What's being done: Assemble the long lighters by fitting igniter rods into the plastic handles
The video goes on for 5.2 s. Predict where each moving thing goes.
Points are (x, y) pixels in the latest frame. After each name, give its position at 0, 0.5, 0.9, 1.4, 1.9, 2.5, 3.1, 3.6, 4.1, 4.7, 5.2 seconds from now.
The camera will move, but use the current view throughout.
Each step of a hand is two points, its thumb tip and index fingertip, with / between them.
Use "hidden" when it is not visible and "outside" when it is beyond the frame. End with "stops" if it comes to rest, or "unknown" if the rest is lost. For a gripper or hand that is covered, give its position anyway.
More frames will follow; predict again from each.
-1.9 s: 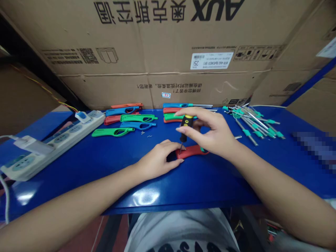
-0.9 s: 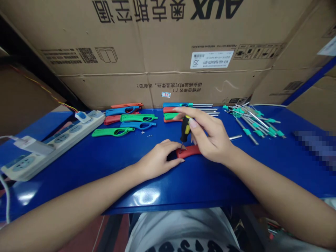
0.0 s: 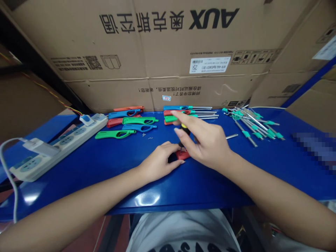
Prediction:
black and yellow screwdriver: (184, 129) (187, 136) (191, 127) (246, 103) (242, 113) (227, 122) (225, 120) (231, 115) (231, 117) stops
red long lighter: (185, 155) (184, 156) (200, 151) (192, 141) (190, 129) (188, 129) (189, 128) (187, 104) (187, 106) stops
left hand: (185, 160)/(185, 156) (184, 161)/(185, 156) (184, 162)/(186, 155) (171, 146)/(174, 141) (171, 132)/(170, 127) (168, 133)/(172, 128) (169, 132)/(173, 128) (167, 107)/(173, 103) (168, 106)/(171, 107) (168, 107)/(171, 104) (168, 107)/(169, 104)
right hand: (178, 132)/(170, 115) (168, 144)/(173, 131) (177, 130)/(183, 126) (235, 100)/(236, 103) (233, 114)/(232, 115) (223, 124)/(220, 120) (223, 123)/(219, 118) (229, 116)/(225, 112) (226, 119)/(224, 115) stops

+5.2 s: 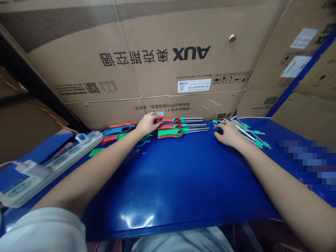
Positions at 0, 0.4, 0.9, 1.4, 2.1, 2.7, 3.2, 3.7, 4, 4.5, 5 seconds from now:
black and yellow screwdriver: (219, 130) (219, 129) hidden hidden (221, 137) stops
green plastic handle half: (96, 151) (96, 151) (96, 151) (126, 156) (176, 164) (178, 159) (178, 159) (182, 157) (184, 169) (186, 169) (184, 167)
green plastic handle half: (109, 152) (109, 152) (109, 152) (135, 157) (176, 165) (178, 161) (178, 161) (179, 154) (179, 155) (173, 152) (173, 152)
left hand: (161, 122)/(163, 119) (160, 120)/(162, 117) (125, 147)/(128, 142) unknown
right hand: (215, 131)/(214, 128) (214, 129)/(213, 126) (211, 125)/(211, 126) (201, 133)/(202, 135) (188, 169)/(188, 165) (190, 166)/(195, 160) (192, 166)/(197, 162) (194, 152)/(200, 157) (192, 162)/(205, 164) (224, 133)/(220, 131) (240, 133)/(239, 129)

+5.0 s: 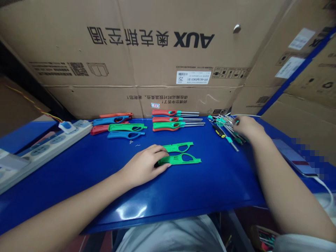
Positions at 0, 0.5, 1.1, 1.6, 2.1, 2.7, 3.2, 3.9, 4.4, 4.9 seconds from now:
green plastic handle half: (180, 160) (176, 158) (174, 157) (174, 156) (170, 157) stops
metal igniter rod with teal tip and wires: hidden (234, 120) (241, 114) (234, 121) (224, 116) (194, 142) (195, 153) (195, 157) (193, 155) (191, 156)
left hand: (170, 164)/(170, 159) (167, 162)/(167, 158) (164, 160)/(164, 156) (164, 160)/(164, 157) (159, 160)/(160, 155) (167, 155)/(168, 136) (166, 151)/(169, 150) (166, 155)/(169, 155) stops
right hand: (233, 129)/(232, 125) (237, 126)/(237, 125) (238, 117)/(240, 117) (230, 126)/(231, 124) (217, 118)/(222, 118) (190, 144)/(193, 142) (194, 155)/(194, 156) (195, 161)/(198, 158) (186, 159)/(190, 157) (185, 159)/(180, 157)

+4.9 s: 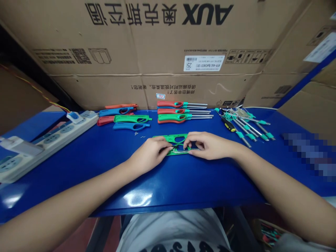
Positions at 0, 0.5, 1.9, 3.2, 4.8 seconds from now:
metal igniter rod with teal tip and wires: (197, 149) (196, 149) (197, 148) (196, 147) (206, 148)
left hand: (172, 148)/(174, 149) (171, 154)/(172, 149) (170, 156)/(170, 152) (170, 162)/(177, 158) (165, 156)/(173, 148)
right hand: (191, 153)/(185, 150) (187, 154)/(187, 151) (184, 153)/(190, 156) (188, 161)/(185, 155) (231, 120)/(232, 120)

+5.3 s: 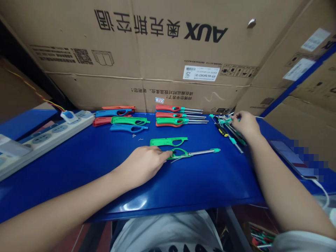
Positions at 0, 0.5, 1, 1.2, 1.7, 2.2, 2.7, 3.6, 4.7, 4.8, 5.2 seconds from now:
metal igniter rod with teal tip and wires: (203, 152) (203, 152) (203, 152) (203, 152) (196, 149) stops
small teal plastic trigger: hidden (199, 136) (195, 139) (183, 148) (175, 153) (174, 153) (174, 154) (174, 155) hidden hidden (177, 157)
left hand: (163, 159)/(171, 155) (168, 160)/(173, 153) (168, 159)/(171, 153) (167, 160)/(171, 153) (167, 162)/(170, 154) (167, 162)/(170, 154) (167, 162)/(170, 154) (176, 160)/(172, 159) (175, 159)/(175, 160) (174, 159)/(174, 160) (172, 159)/(172, 160)

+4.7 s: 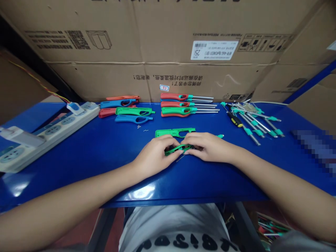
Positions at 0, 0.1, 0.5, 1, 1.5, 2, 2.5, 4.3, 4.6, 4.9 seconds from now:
metal igniter rod with teal tip and wires: (204, 142) (204, 142) (205, 143) (200, 143) (202, 145) (203, 146) (204, 141) (219, 149) stops
small teal plastic trigger: hidden hidden (184, 149) (180, 148) (178, 148) (177, 147) (182, 147) (185, 146) stops
left hand: (181, 152)/(181, 152) (180, 151)/(180, 153) (178, 151)/(178, 152) (177, 146)/(181, 145) (174, 146)/(180, 142) (174, 146)/(180, 142) (180, 148)/(189, 143) (175, 151)/(186, 145) (173, 150)/(183, 142) (174, 150)/(183, 143)
right hand: (186, 152)/(181, 149) (186, 152)/(181, 149) (188, 154)/(181, 149) (192, 147)/(186, 143) (192, 149)/(188, 150) (192, 150)/(189, 152) (183, 151)/(186, 147) (242, 114)/(239, 112) (244, 115)/(241, 111) (247, 115)/(241, 114)

